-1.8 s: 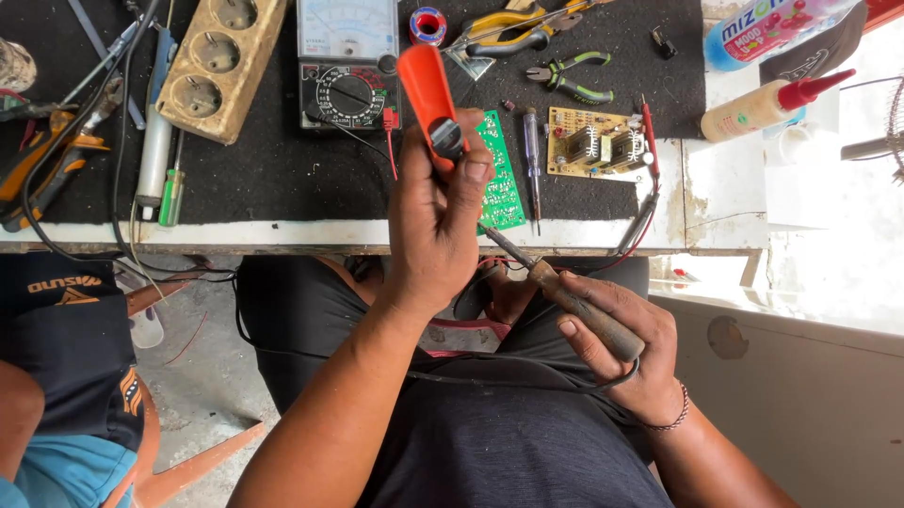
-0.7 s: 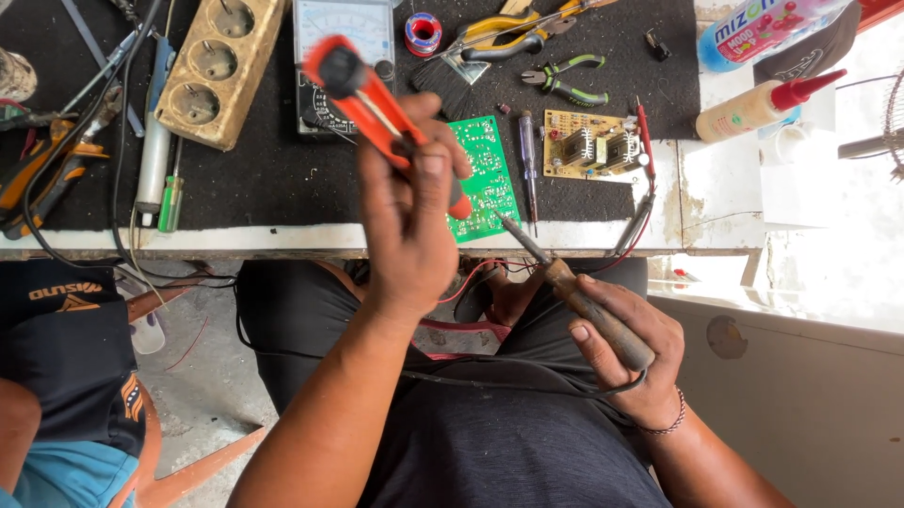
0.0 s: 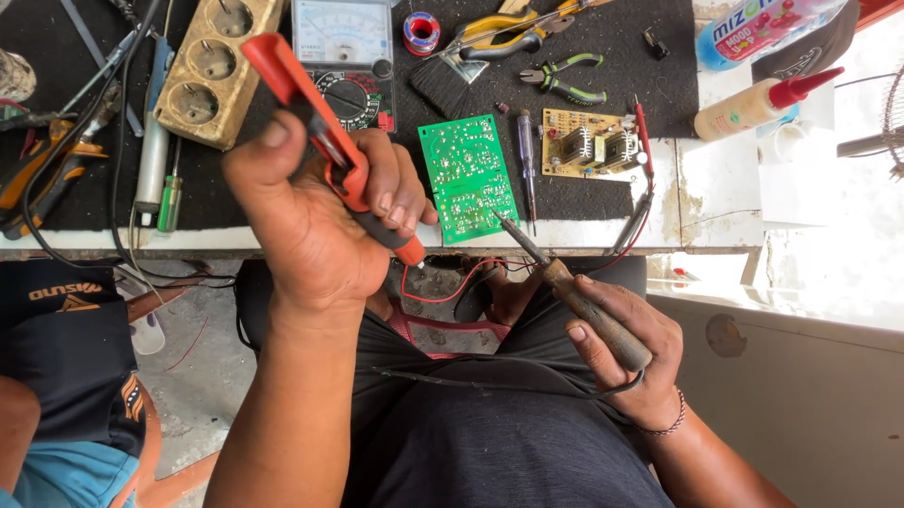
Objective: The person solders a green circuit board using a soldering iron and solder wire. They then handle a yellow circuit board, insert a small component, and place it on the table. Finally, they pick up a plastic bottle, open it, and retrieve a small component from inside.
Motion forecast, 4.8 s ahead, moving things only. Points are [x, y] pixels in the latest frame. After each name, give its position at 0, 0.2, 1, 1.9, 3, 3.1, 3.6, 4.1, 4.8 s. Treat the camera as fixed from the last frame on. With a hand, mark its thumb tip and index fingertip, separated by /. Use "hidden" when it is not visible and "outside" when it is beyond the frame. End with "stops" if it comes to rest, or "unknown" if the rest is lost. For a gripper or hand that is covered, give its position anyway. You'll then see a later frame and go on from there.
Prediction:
orange desoldering pump: [346, 169] [345, 165] [404, 182] [412, 191] [414, 191] [413, 191] [414, 191] [416, 188] [400, 180]
left hand: [290, 126]/[374, 205] [313, 147]/[366, 181] [436, 195]/[415, 188] [437, 211]/[422, 188] [435, 212]/[424, 191] [436, 211]/[425, 190] [436, 213]/[425, 195] [440, 214]/[424, 182] [439, 202]/[437, 165]
right hand: [574, 325]/[585, 286] [573, 327]/[583, 288] [568, 329]/[575, 292] [559, 323]/[563, 286] [562, 314]/[564, 280] [562, 315]/[566, 279] [562, 315]/[564, 280] [560, 316]/[554, 282] [593, 310]/[600, 270]

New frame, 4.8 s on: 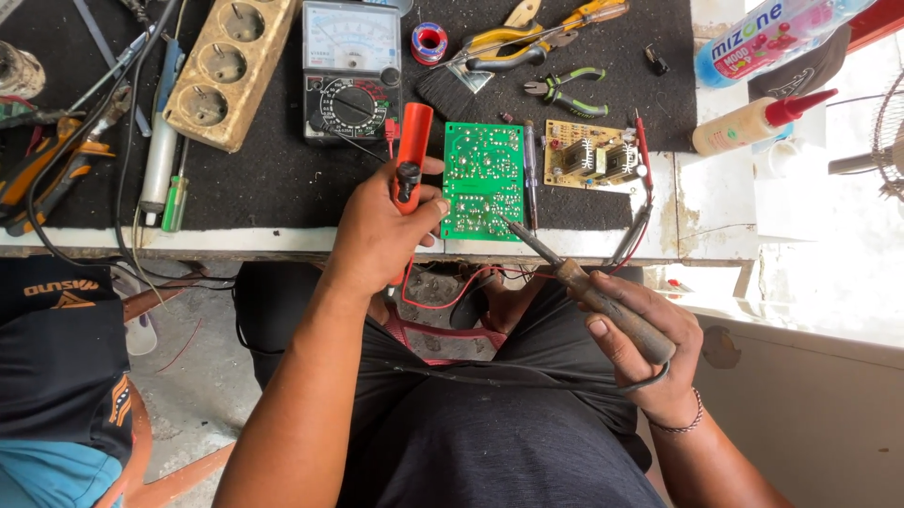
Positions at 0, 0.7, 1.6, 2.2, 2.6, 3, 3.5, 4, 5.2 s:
orange desoldering pump: [405, 186] [411, 200] [409, 198] [409, 198] [409, 198] [409, 198] [408, 197] [414, 2] outside
soldering iron with wooden handle: [582, 285] [570, 280] [550, 270] [549, 270] [551, 270] [549, 269] [562, 272] [601, 267] [609, 278]
red and blue solder wire spool: [428, 42] [428, 42] [428, 42] [428, 42] [428, 42] [428, 42] [428, 42] [428, 42] outside
left hand: [444, 208]/[442, 172] [442, 227]/[437, 207] [437, 221]/[440, 200] [439, 220]/[441, 198] [441, 217]/[442, 202] [443, 214]/[442, 205] [440, 215]/[440, 196] [401, 5]/[408, 22] outside
right hand: [594, 318]/[602, 279] [581, 311]/[589, 269] [554, 298]/[559, 256] [552, 299]/[558, 259] [555, 300]/[559, 259] [556, 300]/[561, 259] [565, 306]/[572, 263] [605, 304]/[620, 264] [611, 315]/[627, 279]

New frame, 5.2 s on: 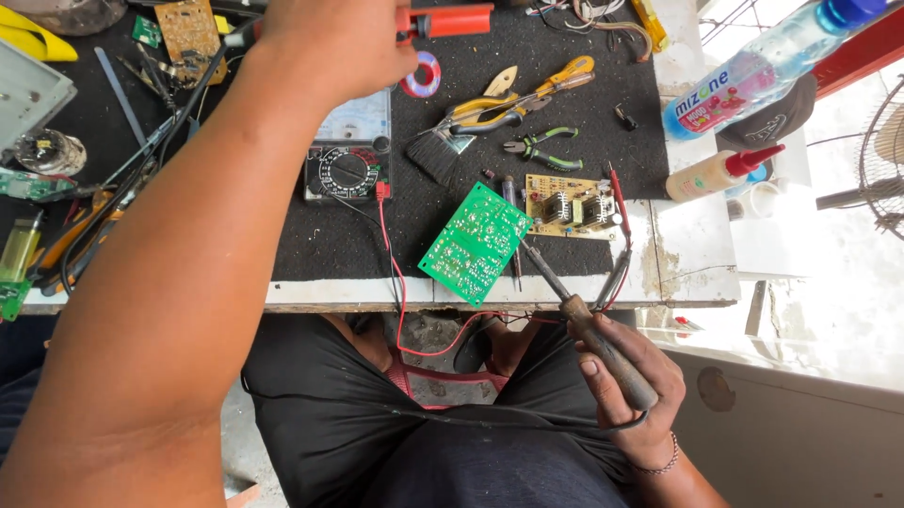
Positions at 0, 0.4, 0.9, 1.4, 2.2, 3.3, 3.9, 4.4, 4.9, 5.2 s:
orange desoldering pump: [401, 24] [390, 119] [370, 233] [384, 243] [265, 232] [252, 249] [155, 71] [359, 198] [401, 280] [410, 285]
soldering iron with wooden handle: [582, 319] [601, 239] [538, 209] [552, 195] [552, 163] [485, 157] [482, 129] [531, 209] [551, 267] [497, 232]
red and blue solder wire spool: [420, 75] [468, 175] [504, 271] [504, 253] [503, 214] [441, 202] [446, 186] [410, 183] stops
left hand: [405, 52]/[394, 28] [425, 133]/[424, 144] [415, 228]/[415, 238] [430, 233]/[430, 230] [253, 187]/[263, 182] [291, 209]/[281, 206] [175, 7]/[174, 6] [380, 210]/[379, 181] [414, 282]/[414, 272] [426, 287]/[427, 273]
right hand: [586, 355]/[599, 319] [561, 300]/[593, 261] [478, 294]/[527, 244] [491, 284]/[535, 231] [492, 234]/[533, 180] [432, 225]/[458, 177] [450, 204]/[450, 160] [465, 299]/[503, 234] [500, 343]/[531, 314] [464, 290]/[488, 282]

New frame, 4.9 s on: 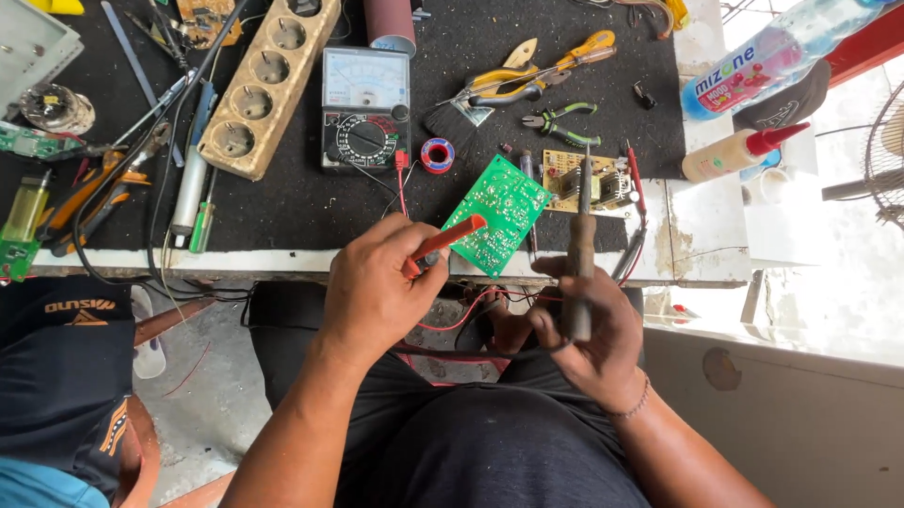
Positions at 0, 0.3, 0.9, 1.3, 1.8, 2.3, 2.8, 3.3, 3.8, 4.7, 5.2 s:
soldering iron with wooden handle: [582, 240] [527, 205] [586, 248] [579, 298] [541, 302] stops
right hand: [527, 316]/[561, 286] [491, 264]/[518, 255] [558, 308]/[576, 299] [587, 341]/[588, 295] [563, 336]/[554, 298] [549, 335]/[544, 296] stops

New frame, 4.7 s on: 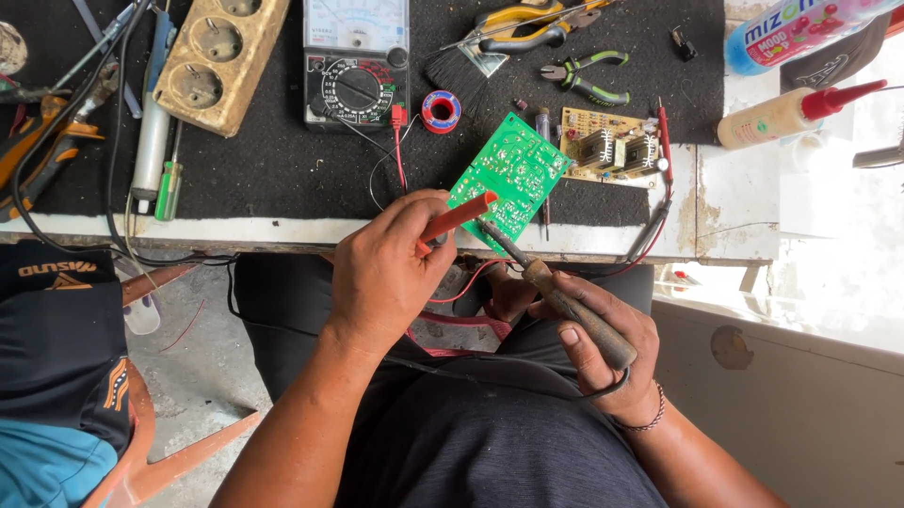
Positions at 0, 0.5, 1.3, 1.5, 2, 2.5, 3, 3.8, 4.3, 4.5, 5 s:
orange desoldering pump: [442, 229] [431, 220] [246, 136] [363, 132] [394, 132] [420, 144] [434, 149] [388, 135] [259, 216] [271, 190] [292, 161]
soldering iron with wooden handle: [548, 284] [549, 283] [547, 283] [547, 284] [548, 284] [547, 285] [548, 285] [573, 290] [589, 289] [581, 291] [578, 293]
left hand: [446, 224]/[446, 218] [438, 220]/[439, 209] [285, 151]/[217, 42] [403, 145]/[381, 86] [439, 143]/[441, 152] [460, 151]/[465, 168] [476, 160]/[476, 163] [442, 152]/[441, 144] [101, 217]/[310, 252] [217, 180]/[315, 228] [241, 128]/[309, 167]
right hand: [557, 328]/[555, 279] [558, 326]/[555, 277] [563, 326]/[559, 279] [564, 328]/[558, 279] [564, 329]/[559, 280] [564, 329]/[560, 279] [564, 328]/[561, 280] [586, 337]/[586, 284] [596, 338]/[603, 285] [588, 338]/[594, 287] [588, 341]/[590, 289]

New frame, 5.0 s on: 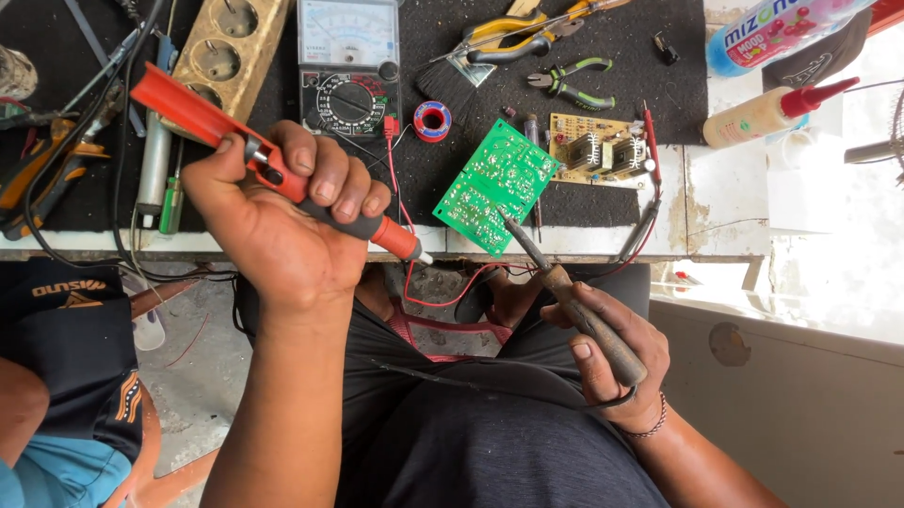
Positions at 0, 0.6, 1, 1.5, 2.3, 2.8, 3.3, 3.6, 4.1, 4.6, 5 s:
orange desoldering pump: [285, 175] [293, 177] [302, 181] [308, 184] [292, 181] [256, 187] [257, 180] [298, 202] [281, 172] [348, 180] [351, 177]
soldering iron with wooden handle: [568, 294] [571, 310] [549, 356] [544, 360] [557, 362] [576, 345] [579, 332] [589, 293] [575, 286] [551, 292] [544, 288]
left hand: [237, 145]/[301, 180] [220, 134]/[267, 162] [226, 122]/[280, 152] [241, 120]/[294, 156] [169, 138]/[282, 166] [103, 141]/[267, 202] [202, 140]/[248, 158] [222, 165]/[299, 189] [332, 169]/[309, 155] [394, 175]/[374, 167] [398, 174]/[378, 166]
right hand: [579, 340]/[580, 290] [585, 366]/[584, 309] [586, 427]/[573, 358] [582, 433]/[566, 362] [596, 432]/[581, 362] [605, 409]/[601, 344] [608, 399]/[603, 333] [554, 366]/[585, 330] [582, 342]/[588, 286] [568, 335]/[567, 283] [561, 327]/[557, 278]

